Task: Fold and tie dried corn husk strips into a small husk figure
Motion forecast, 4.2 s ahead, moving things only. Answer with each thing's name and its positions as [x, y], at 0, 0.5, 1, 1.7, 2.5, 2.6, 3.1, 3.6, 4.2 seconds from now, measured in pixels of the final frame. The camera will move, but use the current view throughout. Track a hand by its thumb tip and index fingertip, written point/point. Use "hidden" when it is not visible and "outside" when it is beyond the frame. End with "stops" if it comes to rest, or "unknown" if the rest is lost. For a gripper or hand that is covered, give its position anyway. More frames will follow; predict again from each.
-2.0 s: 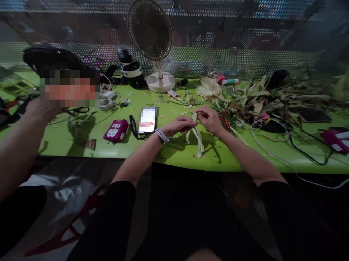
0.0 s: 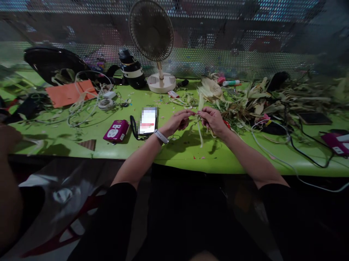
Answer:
left hand: [193, 114]/[195, 115] [202, 126]/[197, 128] [197, 116]/[190, 119] [193, 111]/[187, 115] [196, 113]/[192, 118] [196, 113]/[194, 114] [194, 114]/[193, 107] [195, 113]/[193, 109] [196, 113]/[196, 116]
right hand: [196, 112]/[200, 115] [195, 112]/[195, 116] [193, 125]/[195, 127] [200, 126]/[203, 127] [190, 121]/[192, 124] [189, 122]/[191, 122] [191, 121]/[194, 118] [192, 117]/[196, 116] [192, 124]/[192, 121]

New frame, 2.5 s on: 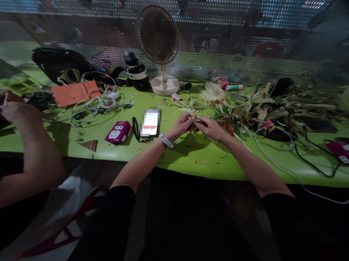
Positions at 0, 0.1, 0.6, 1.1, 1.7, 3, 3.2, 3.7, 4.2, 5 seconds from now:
left hand: [199, 116]/[195, 122] [199, 117]/[197, 118] [197, 117]/[196, 110] [198, 117]/[196, 113] [199, 117]/[199, 120] [195, 117]/[193, 119] [194, 116]/[189, 114] [197, 119]/[193, 117] [198, 117]/[195, 122] [200, 118]/[192, 123]
right hand: [193, 125]/[194, 127] [192, 125]/[194, 126] [194, 125]/[197, 122] [195, 121]/[198, 119] [194, 128]/[194, 124] [204, 115]/[206, 113] [202, 119]/[203, 120] [195, 123]/[200, 125] [197, 120]/[202, 117] [197, 125]/[197, 127]

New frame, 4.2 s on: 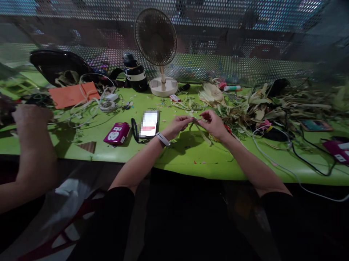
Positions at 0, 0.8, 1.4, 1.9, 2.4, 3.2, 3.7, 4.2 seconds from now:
left hand: [197, 118]/[193, 123] [199, 119]/[191, 124] [197, 117]/[192, 121] [193, 117]/[193, 118] [197, 121]/[195, 121] [198, 121]/[195, 123] [198, 120]/[195, 123] [200, 126]/[194, 129]
right hand: [196, 120]/[201, 117] [196, 125]/[195, 128] [196, 130]/[196, 132] [200, 125]/[201, 126] [197, 120]/[198, 117] [198, 120]/[197, 120] stops

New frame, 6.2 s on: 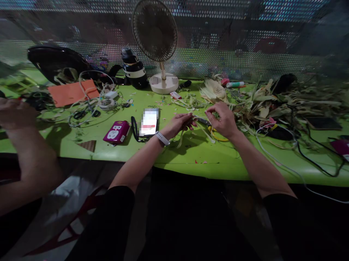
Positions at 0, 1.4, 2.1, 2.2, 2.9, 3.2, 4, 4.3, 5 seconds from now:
pale corn husk strip bundle: [195, 120] [199, 127] [199, 129] [198, 128] [199, 126] [191, 122] [192, 125] [194, 121] [195, 122]
left hand: [193, 113]/[195, 120] [207, 132]/[200, 136] [201, 123]/[197, 126] [201, 123]/[197, 127] [199, 119]/[198, 123] [193, 114]/[193, 114] [195, 115]/[194, 117] [195, 113]/[196, 116] [200, 120]/[195, 123]
right hand: [204, 114]/[204, 115] [195, 119]/[194, 124] [203, 125]/[201, 126] [201, 128]/[202, 129] [204, 112]/[205, 114] [187, 130]/[196, 135] [188, 135]/[194, 137] [204, 122]/[203, 118] [202, 121]/[197, 116]

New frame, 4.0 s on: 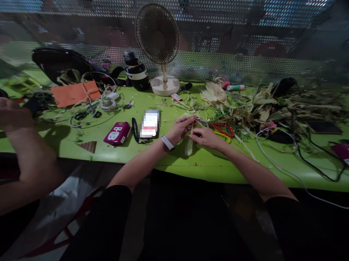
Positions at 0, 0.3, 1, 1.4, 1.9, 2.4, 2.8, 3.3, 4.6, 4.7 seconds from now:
pale corn husk strip bundle: [193, 127] [195, 123] [196, 123] [198, 130] [197, 131] [191, 121] [193, 122] [192, 118] [197, 129] [197, 129]
left hand: [196, 117]/[195, 119] [196, 115]/[196, 118] [200, 123]/[196, 125] [203, 130]/[197, 131] [199, 135]/[193, 135] [194, 117]/[191, 119] [197, 119]/[193, 120] [195, 117]/[193, 118] [201, 131]/[195, 132] [201, 131]/[196, 132]
right hand: [189, 137]/[195, 139] [205, 124]/[204, 121] [202, 123]/[198, 118] [204, 121]/[201, 122] [212, 114]/[207, 115] [198, 125]/[197, 121] [195, 125]/[195, 129] [201, 120]/[203, 127] stops

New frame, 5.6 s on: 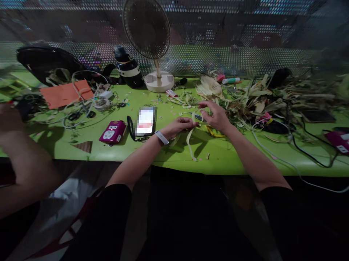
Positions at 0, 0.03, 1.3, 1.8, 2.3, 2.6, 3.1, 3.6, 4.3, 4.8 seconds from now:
pale corn husk strip bundle: [194, 125] [193, 124] [185, 120] [186, 125] [186, 126] [189, 122] [189, 123] [194, 121] [195, 123] [196, 124]
left hand: [198, 125]/[194, 128] [198, 123]/[195, 127] [190, 111]/[189, 112] [192, 114]/[190, 115] [191, 112]/[188, 114] [184, 105]/[185, 109] [189, 110]/[188, 111] [197, 122]/[196, 123] [201, 132]/[198, 134] [197, 117]/[196, 122]
right hand: [201, 112]/[195, 107] [202, 111]/[196, 107] [182, 128]/[186, 131] [184, 130]/[187, 132] [182, 128]/[188, 131] [184, 124]/[190, 123] [185, 125]/[189, 128] [196, 109]/[196, 121] [190, 119]/[194, 119] [200, 106]/[201, 110]

